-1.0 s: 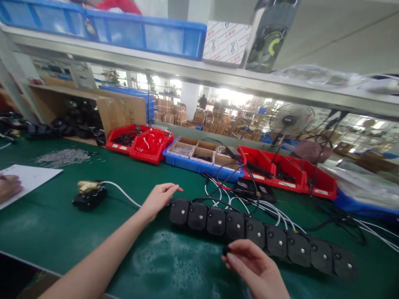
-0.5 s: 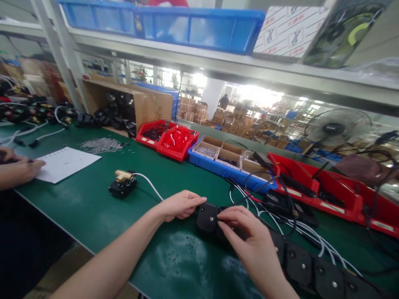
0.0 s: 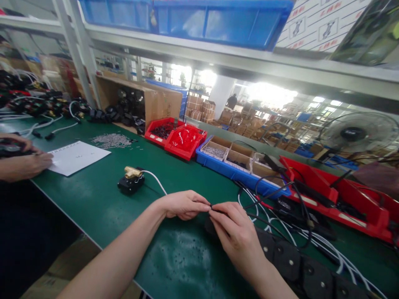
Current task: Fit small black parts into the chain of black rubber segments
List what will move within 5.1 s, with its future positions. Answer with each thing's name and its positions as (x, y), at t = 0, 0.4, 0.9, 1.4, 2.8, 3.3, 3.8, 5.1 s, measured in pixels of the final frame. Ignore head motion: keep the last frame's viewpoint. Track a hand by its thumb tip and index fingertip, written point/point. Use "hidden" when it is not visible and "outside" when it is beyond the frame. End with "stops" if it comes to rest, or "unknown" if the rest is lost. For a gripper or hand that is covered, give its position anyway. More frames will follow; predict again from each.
small black round knob: (211, 208) (209, 206) (211, 207) (223, 204) (212, 208) stops
left hand: (215, 210)/(211, 211) (214, 214)/(211, 212) (216, 207)/(211, 211) (216, 200)/(212, 208) (217, 209)/(216, 208) (219, 208)/(214, 211) (216, 212)/(213, 210) (221, 211)/(213, 210)
right hand: (215, 217)/(208, 216) (216, 212)/(209, 210) (215, 209)/(210, 209) (227, 207)/(224, 211) (213, 216)/(212, 215) (213, 214)/(212, 217) (214, 214)/(211, 215) (215, 213)/(210, 215)

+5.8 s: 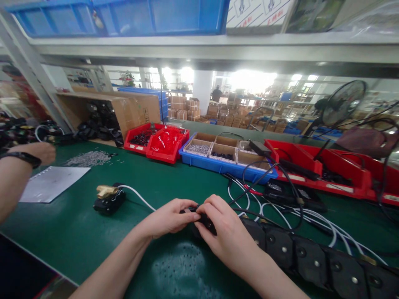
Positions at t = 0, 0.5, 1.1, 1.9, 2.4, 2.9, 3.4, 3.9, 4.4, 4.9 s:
small black round knob: hidden (204, 213) (220, 219) (218, 216) hidden hidden hidden hidden hidden hidden
small black round knob: hidden hidden hidden hidden (242, 213) (261, 218) (254, 222) (241, 222) (245, 222) (241, 215)
left hand: (205, 216)/(202, 214) (216, 178)/(219, 210) (222, 210)/(213, 211) (219, 223)/(216, 215) (263, 178)/(259, 207) (284, 189)/(265, 222) (252, 209)/(241, 216) (236, 228)/(234, 221) (243, 229)/(241, 219) (239, 227)/(239, 224)
right hand: (200, 219)/(198, 220) (212, 217)/(205, 208) (228, 229)/(223, 227) (225, 226)/(217, 226) (254, 219)/(248, 207) (262, 218)/(261, 224) (261, 229)/(259, 234) (251, 231)/(243, 232) (250, 233)/(245, 232) (248, 228)/(245, 211)

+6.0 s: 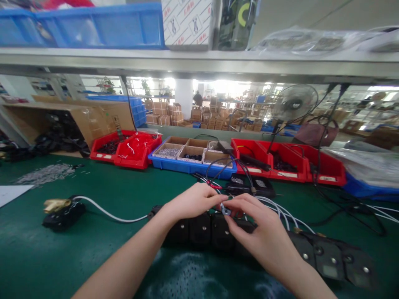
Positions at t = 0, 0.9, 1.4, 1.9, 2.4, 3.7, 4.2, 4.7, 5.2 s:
small black round knob: (224, 207) (214, 220) (226, 218) hidden hidden hidden hidden hidden hidden
small black round knob: hidden hidden hidden hidden (246, 201) (241, 232) (238, 225) (241, 229) (241, 230)
left hand: (230, 198)/(214, 213) (212, 228)/(214, 218) (225, 224)/(220, 215) (252, 179)/(249, 208) (249, 197)/(235, 215) (234, 221)/(231, 220) (235, 235)/(233, 222) (241, 235)/(233, 224) (240, 235)/(231, 226)
right hand: (230, 214)/(222, 211) (220, 229)/(214, 227) (230, 222)/(227, 218) (234, 210)/(229, 212) (248, 207)/(245, 207) (248, 235)/(244, 238) (245, 237)/(237, 229) (245, 235)/(243, 239) (243, 235)/(243, 243)

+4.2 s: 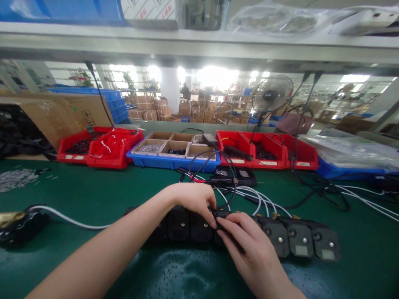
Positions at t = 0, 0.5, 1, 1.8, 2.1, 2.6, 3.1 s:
small black round knob: hidden hidden hidden hidden (266, 230) (241, 226) (241, 227)
left hand: (214, 230)/(214, 216) (220, 228)/(213, 218) (219, 229)/(211, 221) (266, 198)/(255, 229) (267, 209)/(248, 230) (237, 237)/(235, 220) (241, 233)/(235, 222)
right hand: (223, 230)/(216, 223) (223, 228)/(221, 233) (221, 229)/(221, 237) (238, 236)/(225, 233) (271, 233)/(266, 235) (252, 228)/(244, 232) (251, 238)/(240, 230)

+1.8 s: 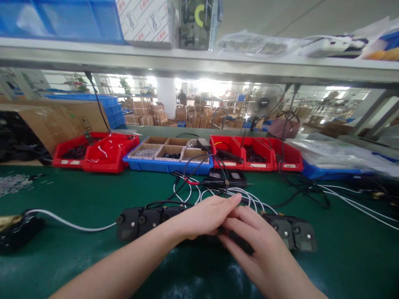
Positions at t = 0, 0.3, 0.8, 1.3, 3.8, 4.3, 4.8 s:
small black round knob: hidden (247, 223) (230, 223) (230, 224) hidden hidden hidden
left hand: (247, 195)/(240, 224) (249, 205)/(235, 226) (225, 234)/(225, 219) (229, 230)/(225, 220) (261, 214)/(242, 220) (251, 230)/(246, 219) (251, 228)/(246, 218)
right hand: (224, 230)/(213, 228) (252, 226)/(247, 227) (237, 223)/(231, 228) (237, 233)/(228, 226) (263, 230)/(256, 227) (263, 229)/(256, 227) (260, 227)/(256, 228)

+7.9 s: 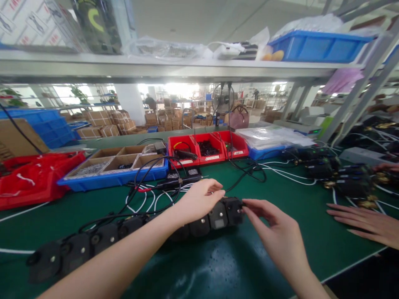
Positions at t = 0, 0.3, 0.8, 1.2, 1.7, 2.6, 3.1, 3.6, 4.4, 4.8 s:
small black round knob: (241, 205) (231, 208) (229, 205) (227, 204) (227, 203) (228, 204) (232, 206) (232, 205) (233, 206) (236, 206)
left hand: (225, 194)/(225, 193) (224, 214)/(230, 201) (227, 213)/(233, 203) (226, 213)/(231, 201) (227, 213)/(231, 201) (228, 211)/(233, 204) (234, 208)/(234, 206) (235, 209)/(232, 204) (234, 213)/(232, 204) (234, 209)/(231, 202)
right hand: (244, 208)/(240, 205) (236, 210)/(233, 210) (235, 207)/(231, 210) (233, 206)/(229, 209) (232, 204)/(228, 209) (233, 210)/(227, 207) (233, 209)/(233, 214) (237, 211)/(234, 213) (235, 212)/(232, 211) (236, 209)/(237, 219)

